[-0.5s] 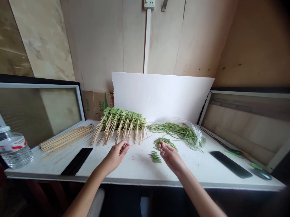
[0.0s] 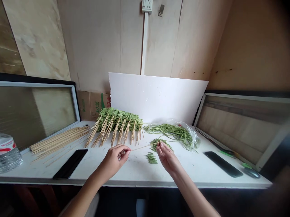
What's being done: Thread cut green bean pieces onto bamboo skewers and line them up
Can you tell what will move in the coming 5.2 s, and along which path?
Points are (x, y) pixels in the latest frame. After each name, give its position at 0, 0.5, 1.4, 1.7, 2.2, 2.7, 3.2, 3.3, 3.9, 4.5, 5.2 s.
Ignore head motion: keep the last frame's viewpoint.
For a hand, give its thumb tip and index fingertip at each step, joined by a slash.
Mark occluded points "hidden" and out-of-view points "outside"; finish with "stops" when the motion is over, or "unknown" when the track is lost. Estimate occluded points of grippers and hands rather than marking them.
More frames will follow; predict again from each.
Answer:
bamboo skewer: (138, 148) (140, 149) (142, 150) (143, 148) (142, 150) (142, 156) (143, 157) (143, 157) (138, 144) (139, 146) (141, 148)
cut green bean piece: (158, 144) (158, 144) (157, 145) (159, 144) (158, 146) (148, 153) (147, 154) (147, 154) (139, 143) (140, 146) (142, 149)
cut green bean piece: hidden hidden hidden hidden hidden hidden hidden hidden hidden (154, 148) (161, 142)
left hand: (129, 152)/(131, 153) (130, 152)/(132, 154) (133, 154)/(135, 156) (133, 153)/(135, 154) (132, 154)/(134, 156) (137, 157)/(139, 161) (139, 158)/(141, 165) (139, 158)/(141, 165) (131, 150)/(132, 154) (131, 151)/(133, 155) (133, 153)/(134, 157)
right hand: (161, 143)/(160, 142) (161, 143)/(159, 143) (162, 143)/(159, 143) (164, 141)/(162, 141) (162, 144)/(159, 144) (152, 151)/(150, 152) (149, 153)/(148, 155) (149, 153)/(147, 155) (152, 154)/(152, 153) (154, 150)/(154, 149) (163, 142)/(161, 140)

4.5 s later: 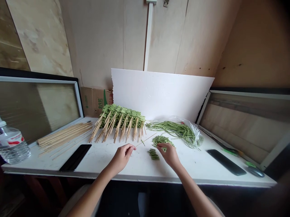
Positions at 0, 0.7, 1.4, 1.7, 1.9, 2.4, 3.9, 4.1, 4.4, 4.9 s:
bamboo skewer: (142, 142) (144, 145) (145, 147) (145, 147) (145, 148) (146, 147) (141, 145) (141, 144) (140, 143) (142, 145)
cut green bean piece: (143, 143) (145, 146) (146, 147) (146, 147) (145, 148) (148, 147) (143, 145) stops
cut green bean piece: (157, 145) (164, 139) (163, 140) (162, 141) (162, 142) (163, 141) (145, 144) (144, 143) (143, 141) (144, 143)
cut green bean piece: hidden hidden hidden hidden hidden hidden hidden hidden (155, 140) (160, 137)
left hand: (134, 147)/(136, 151) (136, 149)/(137, 153) (137, 151)/(138, 155) (137, 151)/(138, 155) (137, 152)/(138, 155) (138, 152)/(139, 154) (135, 149)/(136, 151) stops
right hand: (157, 147)/(157, 146) (166, 139)/(164, 137) (164, 140)/(163, 138) (164, 141)/(163, 139) (163, 142)/(161, 140) (165, 140)/(163, 140) (151, 152)/(150, 152) (150, 150)/(149, 152) (155, 141)/(154, 140) (162, 138)/(159, 138)

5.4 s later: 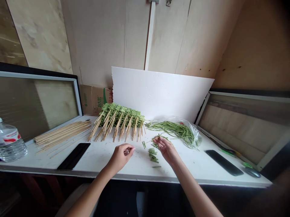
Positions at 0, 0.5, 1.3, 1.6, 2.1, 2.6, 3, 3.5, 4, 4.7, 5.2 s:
cut green bean piece: (159, 137) (159, 140) (157, 141) (156, 142) (148, 146) (151, 143) (160, 137) (161, 136) (160, 139) stops
right hand: (161, 137)/(159, 137) (161, 138)/(159, 139) (159, 140)/(157, 141) (158, 140)/(156, 141) (149, 146)/(147, 146) (153, 143)/(150, 144) (161, 138)/(159, 138) (161, 138)/(158, 138) (161, 140)/(159, 139) stops

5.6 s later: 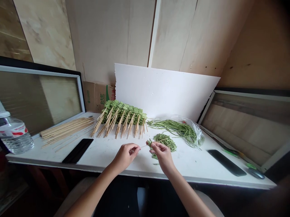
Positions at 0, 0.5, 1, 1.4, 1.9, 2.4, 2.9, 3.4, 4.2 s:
cut green bean piece: (156, 164) (156, 164) (158, 164) (164, 139) (164, 137) (163, 138) (153, 142) (149, 138) (149, 140)
right hand: (152, 144)/(151, 144) (154, 145)/(152, 142) (158, 164)/(158, 163) (166, 138)/(163, 140) (166, 137)/(162, 138) (165, 137)/(162, 138) (157, 141)/(156, 141) (154, 145)/(152, 147) (161, 140)/(159, 141)

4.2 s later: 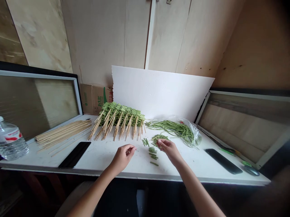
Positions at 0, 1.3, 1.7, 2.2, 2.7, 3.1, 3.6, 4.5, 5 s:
cut green bean piece: (159, 142) (159, 139) (160, 140) (158, 141) (156, 140) (156, 141) (160, 137) (153, 143) (151, 143)
right hand: (159, 140)/(157, 142) (162, 138)/(160, 139) (161, 139)/(160, 140) (160, 140)/(159, 141) (160, 140)/(158, 141) (159, 140)/(158, 141) (163, 137)/(160, 137) (155, 143)/(153, 143) (152, 145)/(150, 143)

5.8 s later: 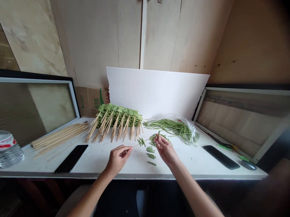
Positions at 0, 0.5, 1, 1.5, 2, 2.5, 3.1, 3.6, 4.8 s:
cut green bean piece: (159, 134) (157, 134) (157, 137) (156, 136) (155, 137) (155, 137) (155, 135) (166, 131) (156, 137)
left hand: (131, 151)/(133, 150) (131, 150)/(133, 150) (131, 150)/(133, 150) (130, 149)/(132, 149) (130, 149)/(132, 149) (132, 151)/(134, 151) (130, 149)/(132, 149) (127, 146)/(128, 146) (130, 149)/(132, 151)
right hand: (159, 137)/(157, 136) (158, 137)/(156, 136) (158, 138)/(157, 138) (158, 137)/(155, 138) (157, 138)/(155, 139) (156, 137)/(153, 139) (156, 138)/(156, 134) (166, 133)/(166, 130) (159, 136)/(156, 136)

